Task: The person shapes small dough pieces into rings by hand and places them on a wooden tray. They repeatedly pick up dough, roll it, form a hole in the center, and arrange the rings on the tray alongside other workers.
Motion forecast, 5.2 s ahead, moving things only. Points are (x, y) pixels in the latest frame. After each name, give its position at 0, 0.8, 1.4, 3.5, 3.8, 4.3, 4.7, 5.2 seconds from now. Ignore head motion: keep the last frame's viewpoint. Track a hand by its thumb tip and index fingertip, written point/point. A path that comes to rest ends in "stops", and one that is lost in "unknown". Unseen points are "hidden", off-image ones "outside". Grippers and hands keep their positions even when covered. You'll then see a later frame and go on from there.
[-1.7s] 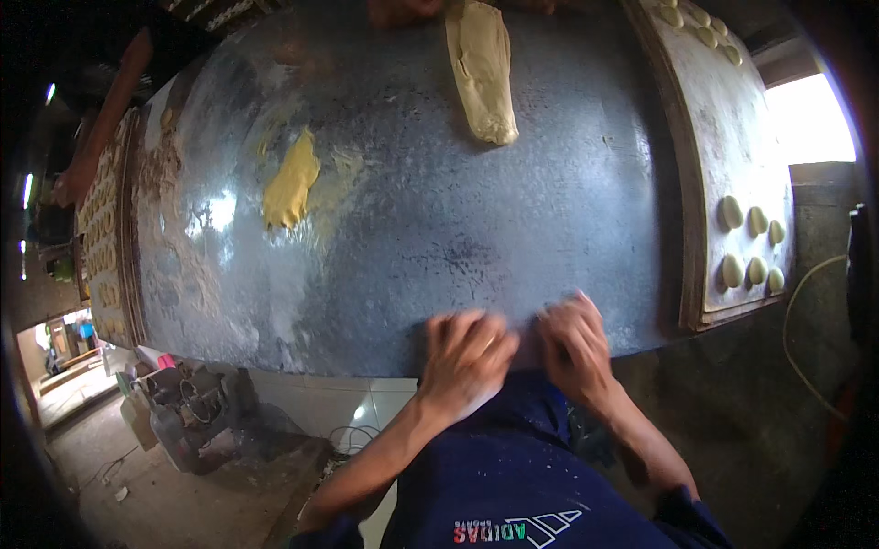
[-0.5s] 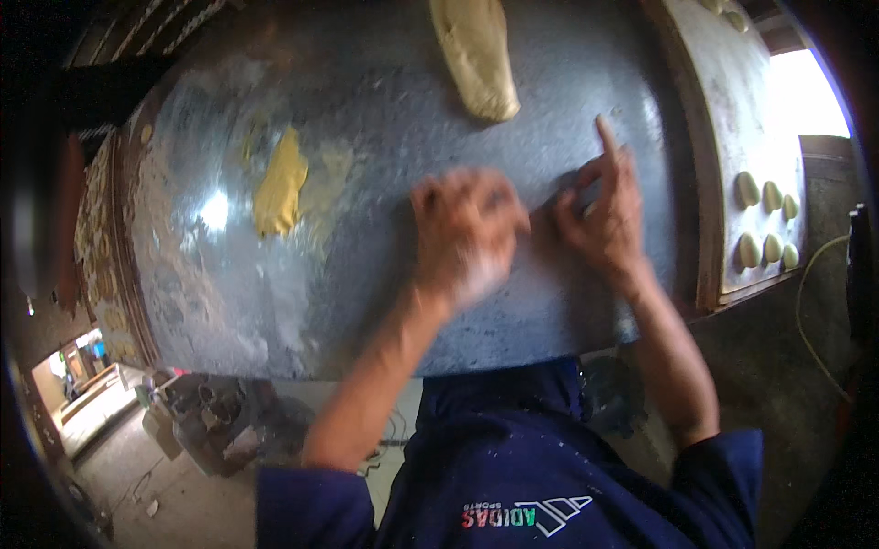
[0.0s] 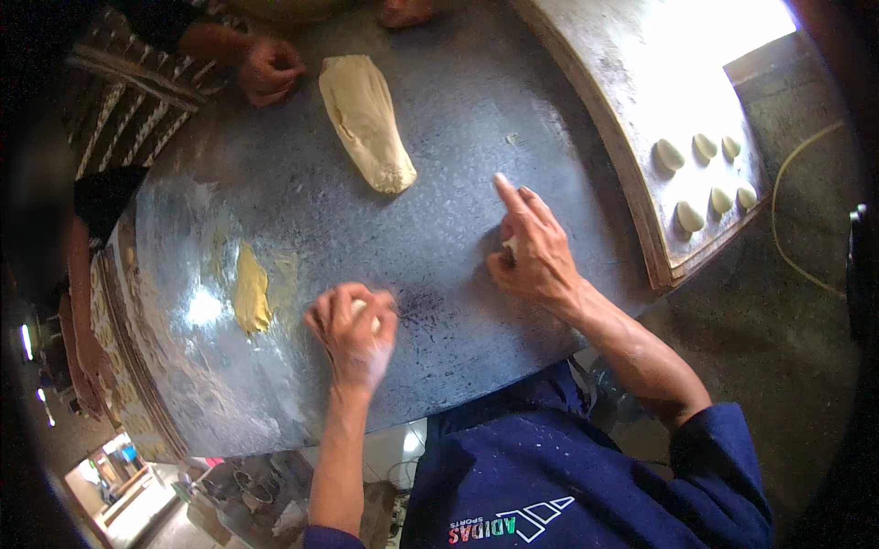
pale dough ball: (363, 313) (784, 143) (791, 166) hidden hidden hidden hidden hidden
pale dough ball: (512, 247) (794, 186) (795, 196) hidden hidden hidden hidden hidden
pale dough ball: hidden hidden hidden (690, 332) (658, 292) (636, 293) (629, 307) (606, 299)
left hand: (386, 307)/(388, 299) (771, 160)/(758, 138) (495, 433)/(481, 436) (672, 343)/(673, 333) (648, 299)/(648, 291) (627, 301)/(628, 298) (617, 316)/(619, 313) (596, 305)/(596, 301)
right hand: (504, 259)/(502, 192) (771, 170)/(790, 171) (716, 261)/(720, 268) (680, 343)/(699, 322) (646, 301)/(667, 284) (622, 296)/(644, 285) (615, 310)/(636, 305) (597, 308)/(610, 298)

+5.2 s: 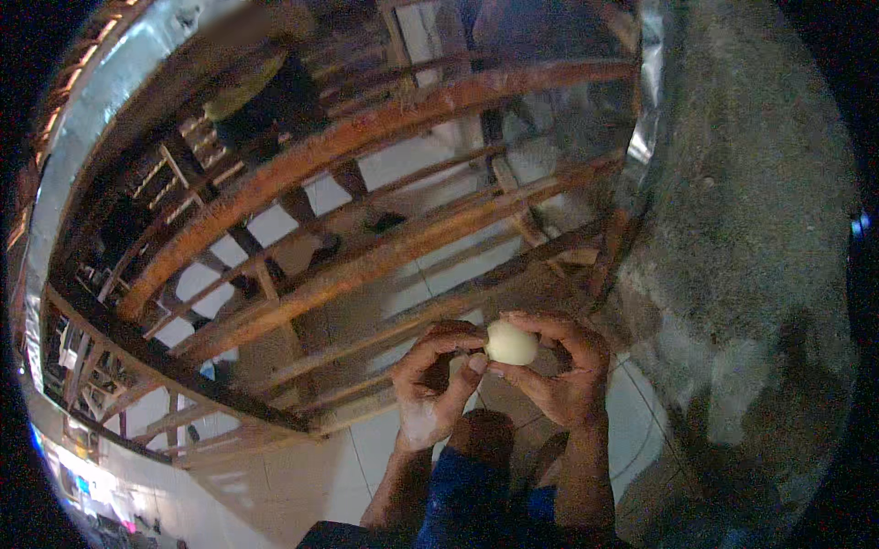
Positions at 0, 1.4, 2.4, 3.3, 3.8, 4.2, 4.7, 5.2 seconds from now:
pale dough ball: (511, 342) (435, 405) (568, 370) hidden hidden hidden hidden hidden
left hand: (480, 360)/(477, 342) (396, 402)/(391, 399) (455, 416)/(448, 414) outside unknown
right hand: (491, 373)/(515, 330) (430, 423)/(429, 393) (586, 366)/(566, 360) unknown

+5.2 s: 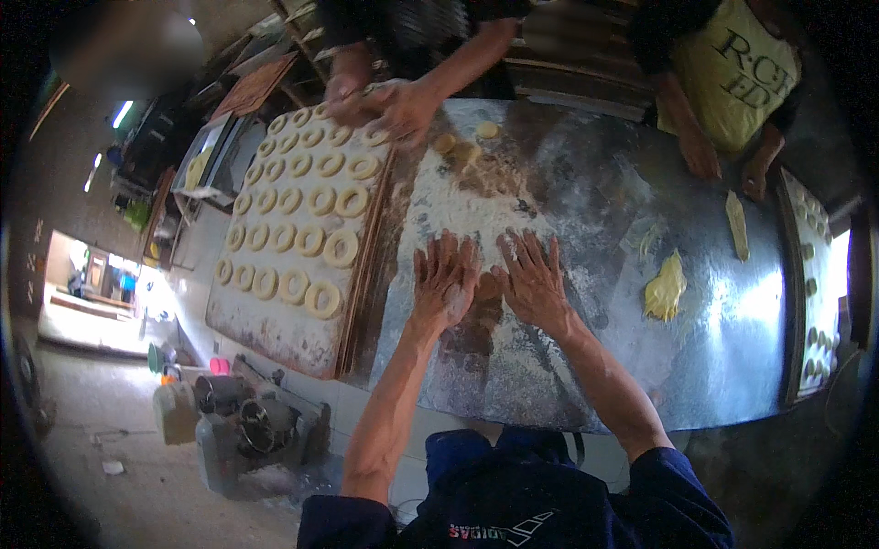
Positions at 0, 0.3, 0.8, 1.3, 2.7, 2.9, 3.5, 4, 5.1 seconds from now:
small dough piece: (469, 208) (486, 241) (517, 309) (565, 312) (328, 379) (294, 357) (274, 339) stops
small dough piece: hidden hidden hidden hidden hidden (454, 158) (454, 158) (489, 197) (511, 332)
left hand: (477, 269)/(467, 237) (515, 300)/(516, 260) (520, 309)/(516, 296) (548, 316)/(527, 254) (313, 367)/(285, 354) (274, 360)/(259, 345) (271, 345)/(244, 330) (337, 380)/(324, 370) (514, 332)/(503, 295)
right hand: (508, 270)/(513, 238) (553, 309)/(549, 284) (529, 317)/(531, 304) (562, 306)/(580, 292) (316, 362)/(314, 356) (281, 350)/(285, 337) (515, 206)/(527, 190) (484, 199)/(499, 180) (517, 336)/(523, 316)

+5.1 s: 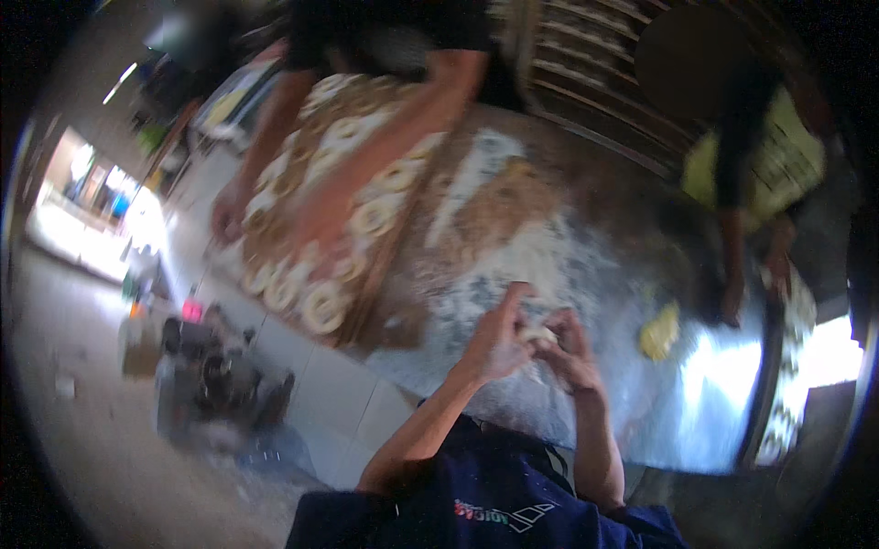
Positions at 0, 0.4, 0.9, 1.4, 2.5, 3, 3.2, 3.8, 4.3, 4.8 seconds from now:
small dough piece: (538, 336) (533, 342) (510, 368) (376, 353) (218, 264) (226, 251) (226, 250) (212, 251) stops
left hand: (532, 339)/(530, 302) (527, 351)/(531, 285) (479, 322)/(438, 294) (353, 333)/(312, 299) (204, 260)/(206, 247) (223, 244)/(221, 243) (223, 245)/(219, 240) (262, 273)/(255, 263) (339, 453)/(333, 457) (437, 525)/(438, 524)
right hand: (537, 343)/(544, 326) (544, 327)/(559, 293) (532, 359)/(525, 309) (449, 295)/(421, 289) (217, 244)/(221, 242) (320, 192)/(336, 206) (425, 218)/(438, 210) (515, 298)/(517, 291) (556, 288)/(559, 283) (470, 273)/(480, 258)

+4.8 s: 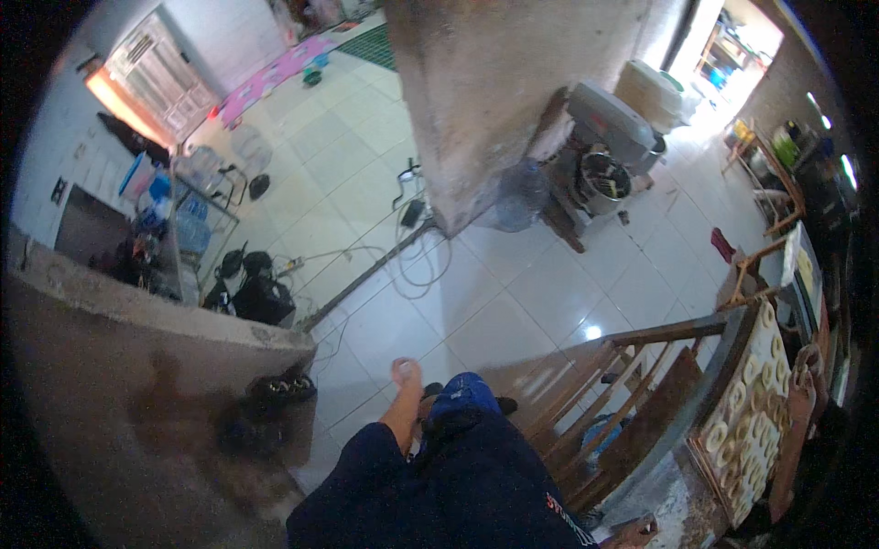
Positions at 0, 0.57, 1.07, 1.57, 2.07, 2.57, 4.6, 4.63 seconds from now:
small dough piece: hidden hidden hidden hidden (753, 317) (744, 324) (632, 539) (629, 541)
left hand: (404, 358)/(404, 357) (317, 399)/(319, 405) (387, 321)/(389, 325) (499, 301)/(499, 303) (645, 302)/(645, 297) (749, 327)/(755, 316) (670, 532)/(682, 520) (673, 528)/(684, 512)
right hand: (651, 513)/(652, 519) (615, 511)/(626, 514) outside outside (672, 493)/(680, 493) (754, 358)/(758, 358) (637, 538)/(637, 548) (634, 542)/outside

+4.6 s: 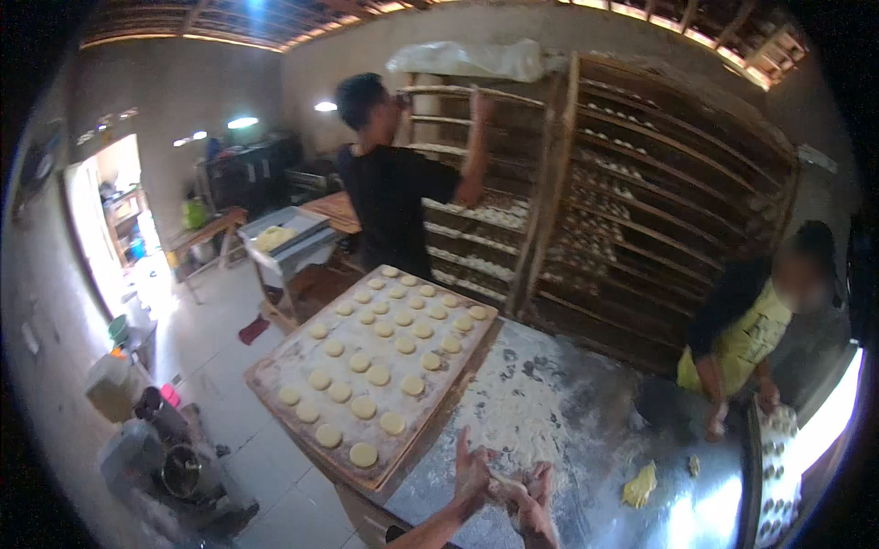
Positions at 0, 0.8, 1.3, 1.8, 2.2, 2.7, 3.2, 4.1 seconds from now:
small dough piece: (507, 487) (510, 498) (457, 478) (310, 403) (259, 366) stops
small dough piece: (288, 395) (288, 395) (288, 395) (288, 395) (288, 395) (294, 393) (471, 436) (487, 450)
small dough piece: (319, 379) (319, 379) (319, 379) (319, 379) (319, 377) (320, 375) (497, 420) hidden
left hand: (484, 448)/(468, 430) (484, 472)/(459, 445) (425, 456)/(403, 426) (309, 393)/(299, 372) (245, 351)/(236, 342) (299, 399)/(290, 390) (471, 439)/(471, 422) (485, 459)/(490, 411)
right hand: (505, 489)/(519, 472) (532, 472)/(504, 474) (467, 455)/(457, 450) (306, 393)/(304, 392) (273, 335)/(271, 321) (327, 375)/(337, 365) (495, 417)/(506, 411) (489, 453)/(498, 434)

